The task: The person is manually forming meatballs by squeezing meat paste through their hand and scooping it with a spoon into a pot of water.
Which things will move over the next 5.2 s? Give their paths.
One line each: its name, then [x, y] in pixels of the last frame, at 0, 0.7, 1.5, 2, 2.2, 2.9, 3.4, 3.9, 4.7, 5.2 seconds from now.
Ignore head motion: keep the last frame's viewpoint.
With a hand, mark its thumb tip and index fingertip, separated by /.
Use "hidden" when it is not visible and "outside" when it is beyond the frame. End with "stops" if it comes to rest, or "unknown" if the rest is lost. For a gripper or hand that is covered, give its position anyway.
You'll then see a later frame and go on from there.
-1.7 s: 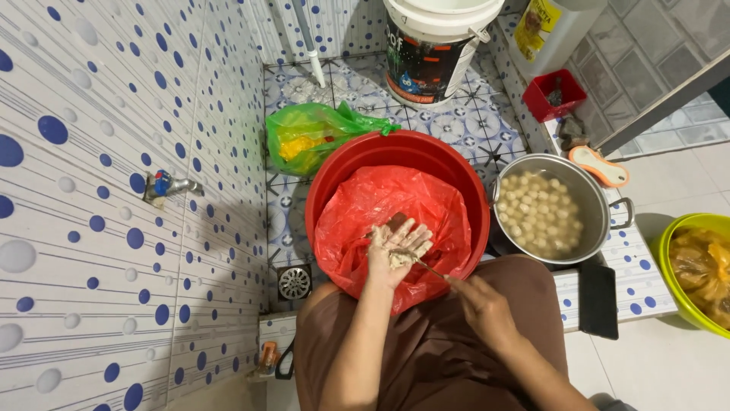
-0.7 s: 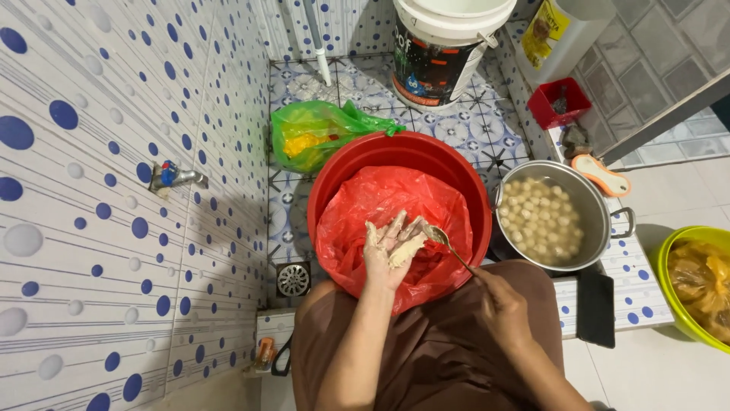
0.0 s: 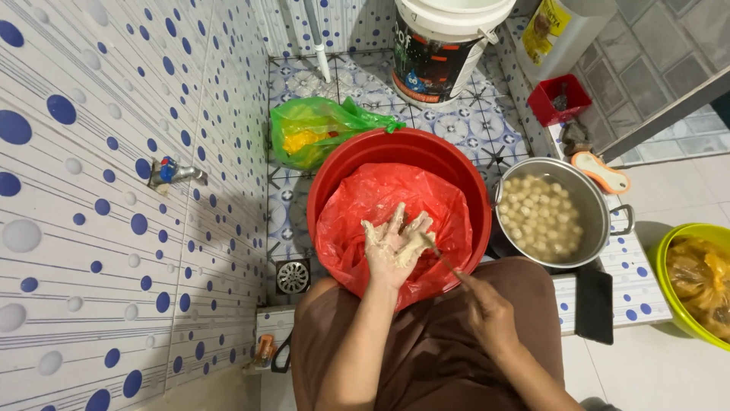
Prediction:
gold metal spoon: [445, 260] [426, 286] [435, 260] [449, 258] [436, 278] [451, 254] [448, 256] [450, 250] [424, 269] [441, 264]
lump of pale meatball paste: [409, 249] [403, 264] [410, 253] [382, 230] [382, 230] [389, 235] [392, 234] [402, 239] [402, 248] [416, 242]
left hand: [363, 221]/[402, 206] [360, 226]/[393, 208] [412, 226]/[417, 252] [364, 217]/[388, 216] [360, 216]/[386, 220] [374, 224]/[392, 227] [385, 220]/[399, 217] [383, 219]/[416, 227] [383, 222]/[423, 223] [372, 220]/[418, 222]
right hand: [472, 295]/[460, 274] [446, 307]/[436, 300] [470, 277]/[461, 271] [473, 283]/[466, 271] [460, 293]/[450, 290] [474, 275]/[464, 270] [469, 280]/[457, 266] [471, 273]/[461, 262] [450, 298]/[437, 281] [463, 281]/[454, 275]

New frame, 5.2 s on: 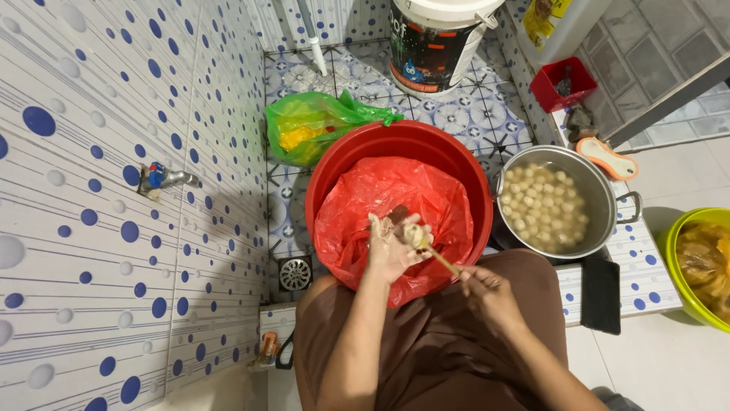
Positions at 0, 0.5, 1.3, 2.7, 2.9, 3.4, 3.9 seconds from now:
gold metal spoon: [439, 257] [440, 260] [458, 250] stops
lump of pale meatball paste: [414, 235] [413, 249] [388, 227] [400, 232] [397, 232] [404, 236] [405, 237]
left hand: [369, 215]/[415, 216] [405, 224]/[426, 250] [410, 225]/[400, 225] [409, 232]/[402, 242] [420, 230]/[416, 226] [426, 241]/[411, 246] [428, 242]/[417, 232]
right hand: [462, 274]/[453, 268] [475, 277]/[462, 271] [480, 271]/[470, 262] [482, 266]/[472, 258] stops

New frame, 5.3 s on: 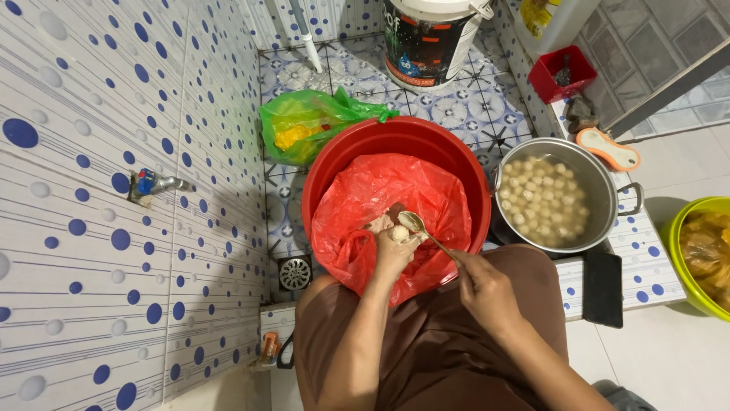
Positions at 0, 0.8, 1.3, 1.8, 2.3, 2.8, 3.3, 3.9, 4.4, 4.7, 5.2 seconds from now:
gold metal spoon: [435, 240] [433, 255] [547, 203] [567, 171] [571, 171] [553, 173] [444, 233] [422, 257] [423, 254] [426, 256] [429, 262]
lump of pale meatball paste: [399, 233] [409, 237] [530, 182] hidden hidden hidden hidden hidden hidden hidden hidden
left hand: [422, 234]/[413, 238] [414, 247]/[410, 239] [411, 237]/[404, 225] [409, 235]/[404, 228] [409, 233]/[404, 226] [411, 222]/[406, 218] [359, 225]/[408, 211] [347, 231]/[387, 216] [380, 221]/[390, 215] [400, 237]/[396, 234] [394, 240]/[386, 231]
right hand: [459, 265]/[447, 255] [456, 269]/[448, 264] [561, 219]/[555, 227] [575, 188]/[572, 182] [580, 188]/[577, 182] [568, 188]/[563, 189] [456, 250]/[451, 241] [442, 277]/[435, 270] [445, 271]/[437, 266] [456, 273]/[456, 258] [588, 299]/[617, 290]

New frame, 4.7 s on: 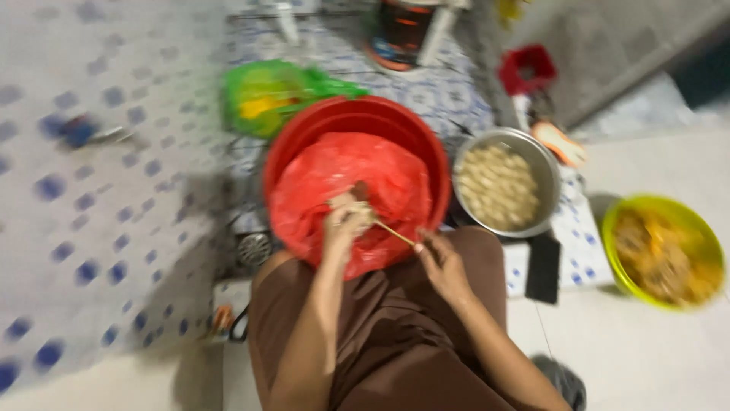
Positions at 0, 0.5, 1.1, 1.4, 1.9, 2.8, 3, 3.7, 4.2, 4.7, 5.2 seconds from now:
gold metal spoon: [390, 229] [393, 239] [393, 240] [391, 241] [395, 241] [388, 247] [390, 231] [398, 225] [407, 218] [401, 216] [390, 212]
left hand: [367, 212]/[364, 209] [362, 215]/[354, 207] [364, 214]/[355, 207] [363, 215]/[355, 208] [367, 218]/[362, 209] [373, 211]/[369, 204] [375, 208]/[353, 187] [388, 220]/[382, 207] [371, 210]/[362, 198] [360, 205]/[359, 198] [324, 185]/[331, 180]
right hand: [417, 247]/[418, 233] [535, 283]/[561, 277] [529, 281]/[549, 277] [537, 270]/[552, 256] [403, 263]/[403, 250] [389, 260]/[384, 257] [401, 247]/[394, 245] [406, 238]/[397, 238] [419, 237]/[412, 235] [416, 233]/[410, 231] [407, 230]/[400, 225]

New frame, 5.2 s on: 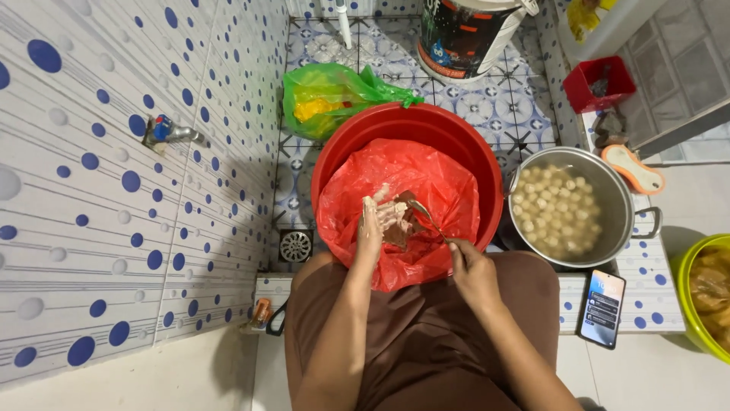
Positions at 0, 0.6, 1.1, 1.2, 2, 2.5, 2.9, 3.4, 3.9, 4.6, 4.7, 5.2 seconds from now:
gold metal spoon: [435, 226] [412, 233] [430, 226] [429, 225] [428, 227] [416, 243] [414, 243] [412, 240] [423, 245] [421, 225] [416, 230] [422, 220]
left hand: [370, 195]/[376, 189] [361, 203]/[369, 184] [344, 206]/[361, 194] [345, 205]/[362, 193] [329, 203]/[343, 180] [331, 203]/[367, 179] [336, 199]/[374, 180] [344, 199]/[383, 185] [340, 197]/[372, 184] [357, 217]/[335, 191] [360, 211]/[335, 192] [332, 215]/[347, 191]
right hand: [452, 247]/[445, 241] [426, 248]/[419, 239] [445, 241]/[438, 233] [444, 239]/[440, 232] [437, 242]/[432, 241] [431, 253]/[425, 248] [435, 254]/[426, 252] [434, 251]/[425, 245] [467, 259]/[451, 251] [439, 250]/[433, 241] [436, 257]/[428, 246] [438, 241]/[429, 233]

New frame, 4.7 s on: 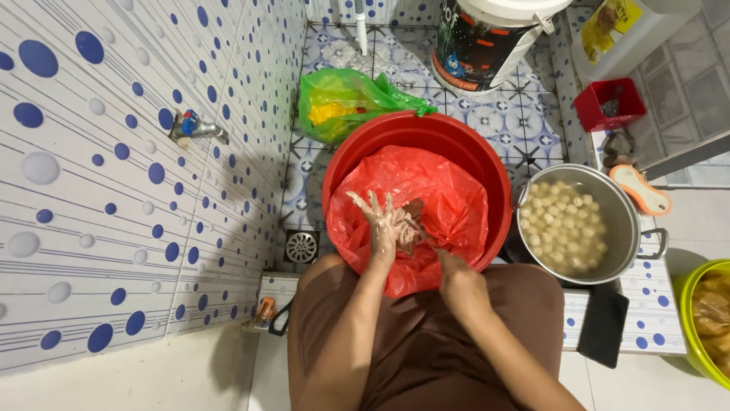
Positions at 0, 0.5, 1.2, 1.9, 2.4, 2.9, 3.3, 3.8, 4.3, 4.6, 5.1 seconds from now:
gold metal spoon: [427, 237] [433, 227] [426, 241] [428, 251] [433, 249] [447, 239] [424, 265] [429, 259] [443, 237] [451, 233] [436, 247]
left hand: [375, 216]/[349, 196] [345, 217]/[360, 195] [341, 216]/[370, 196] [341, 217]/[384, 206] [344, 216]/[382, 208] [348, 220]/[377, 191] [349, 218]/[383, 192] [347, 218]/[392, 202] [349, 218]/[392, 201] [346, 218]/[391, 199] [345, 216]/[385, 192]
right hand: [445, 265]/[438, 254] [448, 250]/[439, 241] [438, 265]/[429, 253] [443, 277]/[436, 268] [440, 272]/[439, 258] [457, 262]/[451, 251] [438, 283]/[430, 274] [440, 279]/[433, 268] [452, 255]/[447, 245] [460, 255]/[453, 244] [447, 265]/[437, 261]

